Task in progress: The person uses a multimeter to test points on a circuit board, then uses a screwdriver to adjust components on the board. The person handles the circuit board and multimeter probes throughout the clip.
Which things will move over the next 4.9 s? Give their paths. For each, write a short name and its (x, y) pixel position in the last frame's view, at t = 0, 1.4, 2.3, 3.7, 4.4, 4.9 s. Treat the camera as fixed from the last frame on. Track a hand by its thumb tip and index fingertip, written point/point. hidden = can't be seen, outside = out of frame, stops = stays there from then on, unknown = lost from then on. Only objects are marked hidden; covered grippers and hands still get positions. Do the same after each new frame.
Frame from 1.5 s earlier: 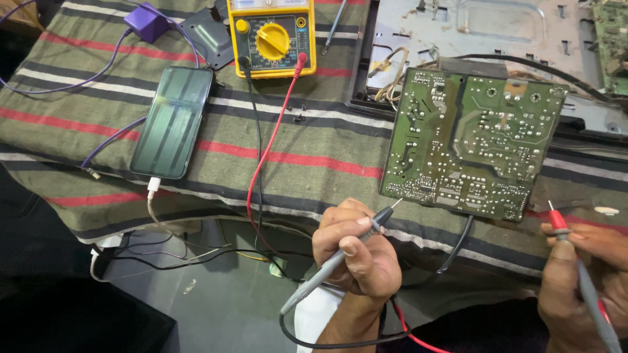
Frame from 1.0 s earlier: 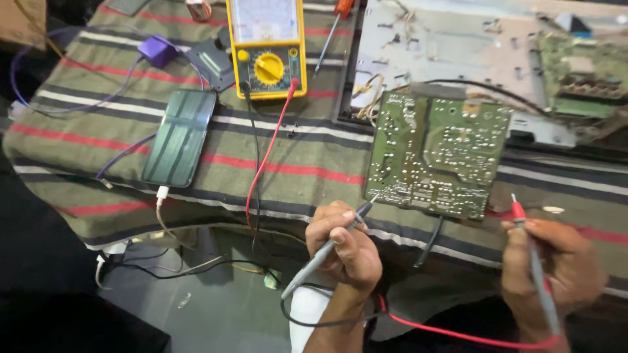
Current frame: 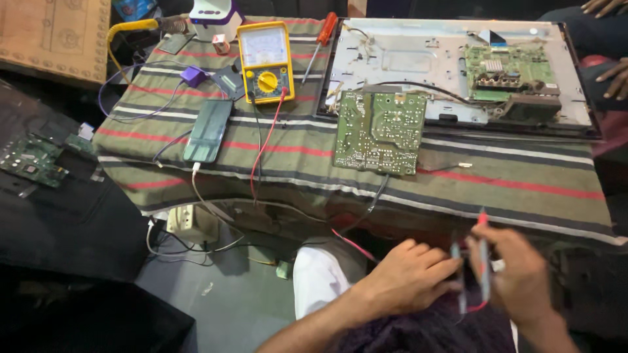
power supply circuit board: (380, 132) (380, 132) (380, 132) (409, 23) (414, 34) (417, 37)
black power cord: (377, 198) (377, 198) (377, 198) (393, 135) (402, 137) (407, 135)
left hand: (455, 289)/(457, 266) (270, 348)/(268, 342) (317, 124)/(334, 98) (348, 52)/(347, 48) (361, 59)/(361, 54) (362, 64)/(365, 59)
right hand: (471, 247)/(478, 233) (451, 296)/(455, 296) (425, 185)/(427, 169) (475, 15)/(480, 13) (468, 16)/(474, 17) (471, 16)/(475, 12)

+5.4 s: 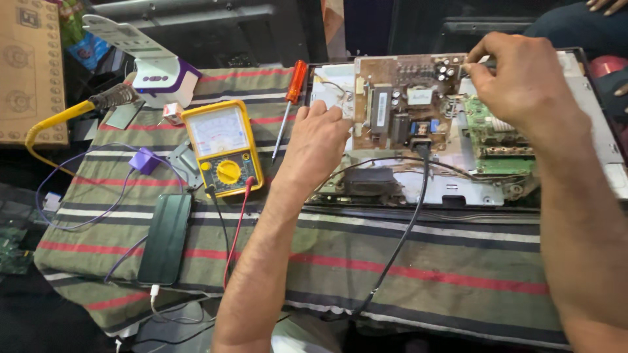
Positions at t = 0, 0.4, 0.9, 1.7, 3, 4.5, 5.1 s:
power supply circuit board: (407, 103) (405, 103) (406, 112) (409, 118) (411, 122) (402, 127) (408, 127)
right hand: (468, 65)/(474, 62) (466, 68)/(465, 59) (465, 86)/(460, 75) (467, 77)/(463, 78) (474, 87)/(461, 84) (447, 90)/(443, 87) (463, 90)/(453, 87)

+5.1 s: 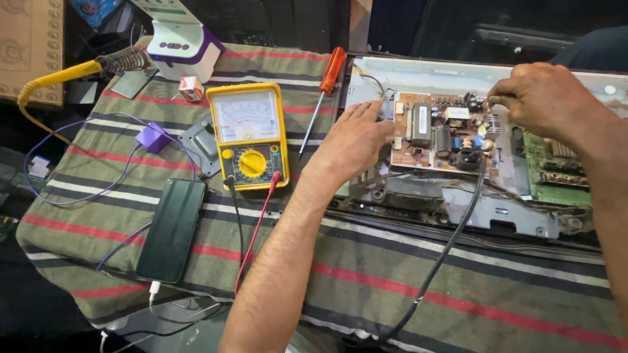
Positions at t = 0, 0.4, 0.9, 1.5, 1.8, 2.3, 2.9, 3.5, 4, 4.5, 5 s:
grey connector cable: hidden hidden hidden hidden hidden (486, 105) (519, 100) (495, 100) (490, 106) stops
left hand: (380, 139)/(390, 128) (384, 139)/(394, 129) (380, 140)/(396, 126) (378, 144)/(374, 139) (375, 144)/(372, 138) (373, 125)/(370, 120) (359, 124)/(377, 103) (376, 109)/(363, 108) (376, 101)/(370, 100) (381, 100)/(374, 100) (382, 100)/(374, 102)
right hand: (506, 102)/(493, 97) (512, 100)/(499, 95) (509, 102)/(499, 99) (489, 109)/(482, 104) (481, 112)/(481, 108) (504, 89)/(504, 88) (557, 74)/(557, 60) (501, 104)/(501, 90) (494, 113)/(490, 101) (497, 114)/(494, 102) (499, 115)/(497, 102)

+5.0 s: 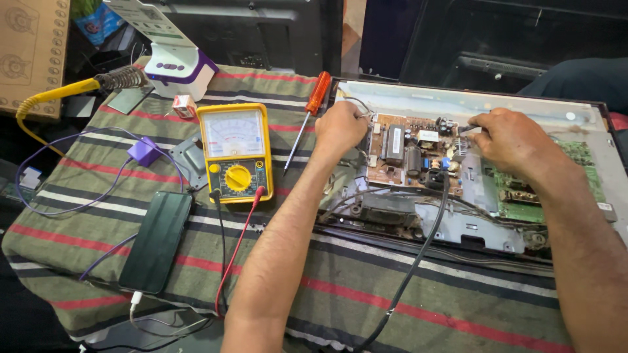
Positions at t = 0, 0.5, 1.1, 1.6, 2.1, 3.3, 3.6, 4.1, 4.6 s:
right hand: (475, 135)/(473, 124) (476, 132)/(470, 128) (474, 130)/(469, 129) (473, 130)/(469, 129) (473, 133)/(465, 131) stops

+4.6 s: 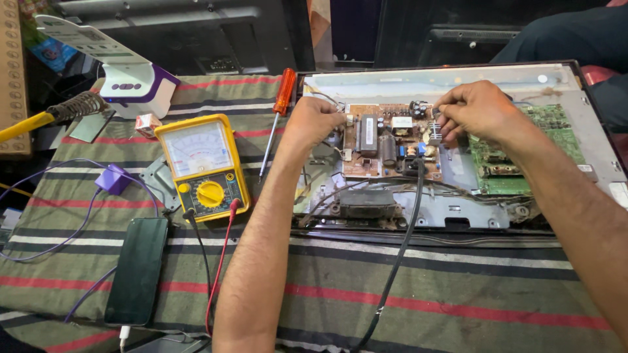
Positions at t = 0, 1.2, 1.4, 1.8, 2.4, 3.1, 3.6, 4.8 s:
grey connector cable: (438, 106) (440, 103) (440, 104) (441, 104) (444, 103) (446, 102) (448, 101) (463, 96)
thin connector wire: (326, 96) (329, 93) (329, 93) (330, 92) (331, 92) (332, 93) (335, 95) (356, 101)
left hand: (344, 117)/(340, 121) (340, 112)/(334, 115) (339, 113)/(334, 116) (343, 112)/(335, 116) (345, 115)/(339, 113) (342, 112)/(341, 109) (344, 115)/(343, 109) (356, 110)/(352, 104)
right hand: (446, 109)/(438, 109) (445, 105)/(440, 108) (445, 105)/(440, 107) (446, 104)/(441, 107) (450, 103)/(445, 104) (451, 102)/(447, 104) (454, 103)/(449, 104) (470, 99)/(464, 99)

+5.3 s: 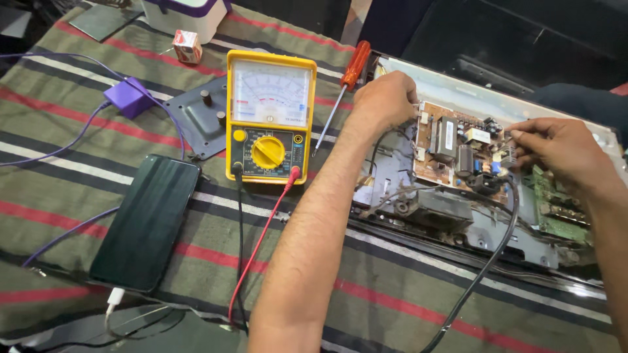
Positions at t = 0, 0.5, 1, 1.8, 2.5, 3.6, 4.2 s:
grey connector cable: (512, 131) (523, 132) (518, 132) (504, 131) (490, 130) (480, 127) (481, 129)
thin connector wire: (414, 105) hidden hidden (410, 105) (397, 102) (389, 83) (390, 84)
left hand: (410, 113)/(410, 105) (415, 109)/(418, 104) (415, 110)/(416, 106) (409, 112)/(405, 106) (398, 110)/(394, 108) (381, 115)/(393, 114) (391, 117)/(396, 111)
right hand: (517, 137)/(509, 134) (529, 138)/(520, 135) (525, 137)/(516, 133) (509, 136)/(501, 135) (494, 134)/(483, 135) (482, 131)/(473, 133) (484, 133)/(475, 135)

